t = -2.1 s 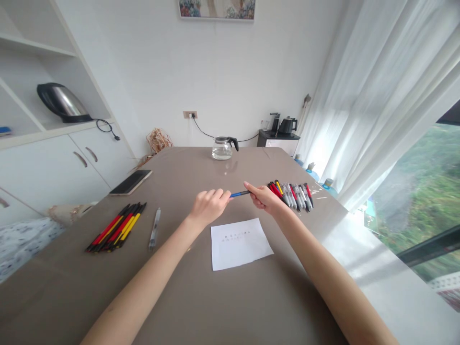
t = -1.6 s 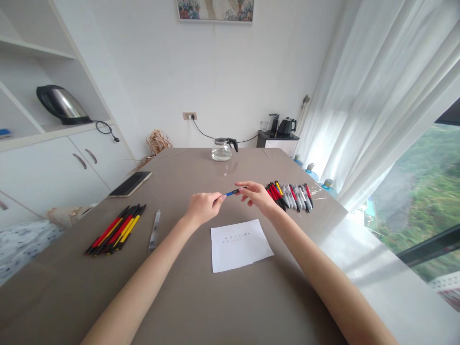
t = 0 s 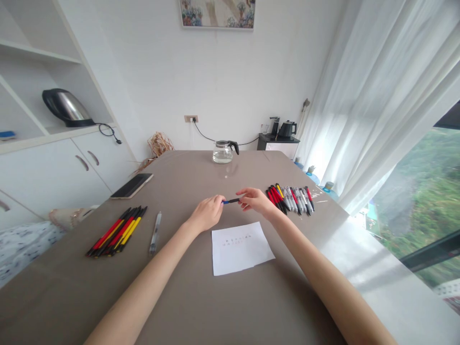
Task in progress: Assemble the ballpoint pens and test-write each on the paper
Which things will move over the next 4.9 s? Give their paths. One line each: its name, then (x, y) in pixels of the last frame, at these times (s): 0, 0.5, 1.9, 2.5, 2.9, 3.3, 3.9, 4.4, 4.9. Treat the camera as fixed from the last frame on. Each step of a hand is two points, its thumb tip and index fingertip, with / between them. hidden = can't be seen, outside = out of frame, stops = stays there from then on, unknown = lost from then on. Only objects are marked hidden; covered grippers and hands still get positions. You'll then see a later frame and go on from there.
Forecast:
blue pen barrel: (222, 202) (222, 204) (207, 206) (209, 207) (210, 208) (208, 207) (210, 207) (206, 204) (209, 197)
black pen grip section: (234, 200) (235, 203) (246, 197) (247, 211) stops
thin ink refill: hidden hidden (226, 198) (231, 201) (232, 202) (233, 203) (233, 205) (242, 197) (240, 211)
black pen clicker cap: hidden hidden (191, 214) (195, 213) (196, 213) (193, 211) (195, 209) (193, 207) (203, 193)
right hand: (241, 200)/(238, 194) (241, 203)/(239, 190) (252, 192)/(252, 193) (247, 199)/(250, 202) (240, 200)/(240, 203) (247, 206)/(246, 205) (242, 205)/(238, 205) (256, 193)/(254, 187) (253, 202)/(250, 197)

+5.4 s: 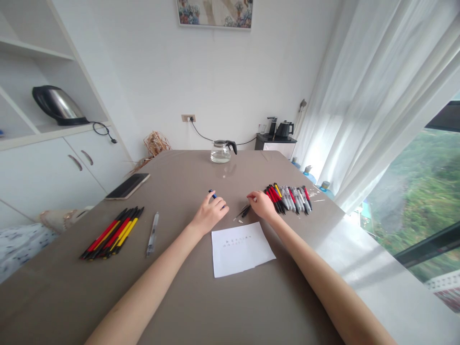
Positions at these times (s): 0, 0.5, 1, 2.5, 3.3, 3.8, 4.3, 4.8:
blue pen barrel: (213, 196) (219, 194) (223, 198) (225, 203) (224, 199) (224, 202) (225, 205) (225, 210)
black pen clicker cap: (211, 192) (218, 190) (222, 191) stops
left hand: (224, 208)/(228, 211) (225, 211)/(228, 212) (225, 210)/(227, 214) (229, 214)/(232, 212) (228, 197)/(230, 200) (229, 198)/(229, 204) (230, 197)/(230, 204) (228, 199)/(225, 201)
right hand: (251, 199)/(248, 198) (243, 222)/(243, 220) (238, 212)/(236, 213) (228, 193)/(225, 196) stops

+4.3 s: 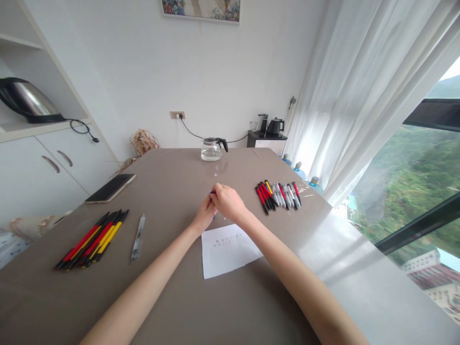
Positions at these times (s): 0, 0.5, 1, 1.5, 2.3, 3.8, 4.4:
left hand: (219, 196)/(219, 204) (216, 198)/(214, 200) (217, 198)/(216, 204) (218, 200)/(218, 202) (213, 198)/(217, 206) (208, 195)/(211, 212) (204, 193)/(215, 199)

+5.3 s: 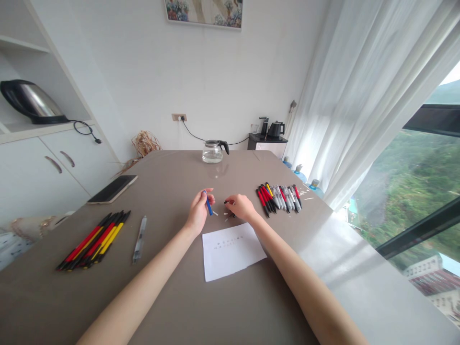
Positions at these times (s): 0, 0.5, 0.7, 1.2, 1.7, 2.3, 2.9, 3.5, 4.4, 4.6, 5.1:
blue pen barrel: (208, 205) (200, 194) (199, 203) (202, 204) (204, 200) (220, 195) (213, 199) (212, 197) stops
small white clicker piece: (216, 214) (216, 214) (216, 214) (213, 214) (213, 200) (224, 189) (219, 189) (216, 190) hidden hidden hidden
left hand: (206, 194)/(211, 190) (203, 194)/(203, 191) (199, 197)/(201, 191) (203, 197)/(200, 191) (202, 194)/(197, 194) (219, 203)/(216, 196) (216, 201)/(219, 199) (216, 200)/(216, 196) stops
right hand: (228, 205)/(226, 203) (229, 204)/(228, 204) (229, 201)/(225, 202) (216, 214)/(216, 217) (219, 200)/(216, 201) (226, 189)/(223, 188) (224, 188)/(221, 186) (219, 190)/(217, 187) (224, 194)/(222, 195) (226, 211)/(226, 210) (225, 214)/(226, 213)

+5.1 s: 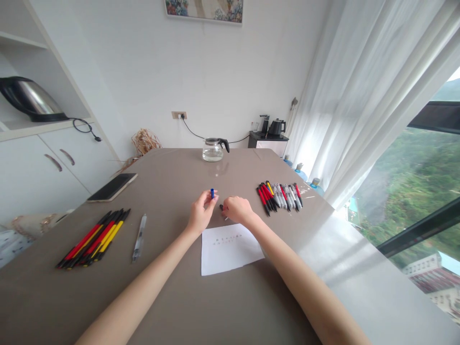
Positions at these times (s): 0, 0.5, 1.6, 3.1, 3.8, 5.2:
thin ink refill: (231, 215) (231, 215) (231, 215) (235, 210) (234, 189) (222, 193)
left hand: (217, 200)/(217, 193) (218, 201)/(218, 195) (221, 204)/(221, 198) (217, 203)/(220, 201) stops
right hand: (225, 213)/(226, 211) (226, 199)/(226, 200) (226, 189)/(222, 188) (246, 203)/(244, 202) (254, 187)/(251, 189) (243, 176)/(238, 173)

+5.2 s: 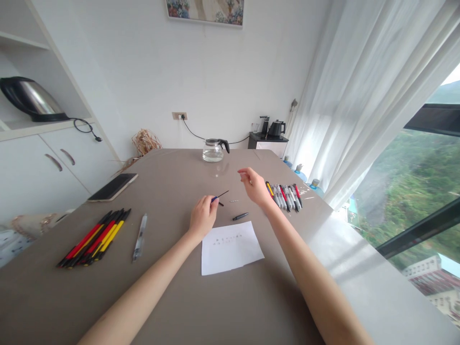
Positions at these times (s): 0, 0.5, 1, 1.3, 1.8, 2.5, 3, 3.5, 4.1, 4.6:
black pen grip section: (240, 216) (240, 216) (240, 216) (240, 216) (240, 216) (242, 191) (242, 189) (242, 189) (234, 194) (227, 199)
small metal spring: (233, 203) (236, 195) (239, 187) (235, 190) (227, 193) (229, 192) hidden hidden hidden hidden
right hand: (243, 176)/(238, 173) (237, 201)/(237, 201) (242, 187)/(238, 188) (241, 189)/(236, 191) (230, 191)/(229, 183) (247, 195)/(246, 192) (246, 191)/(245, 189) (245, 191)/(244, 189) (237, 195)/(236, 194) (231, 196)/(232, 201)

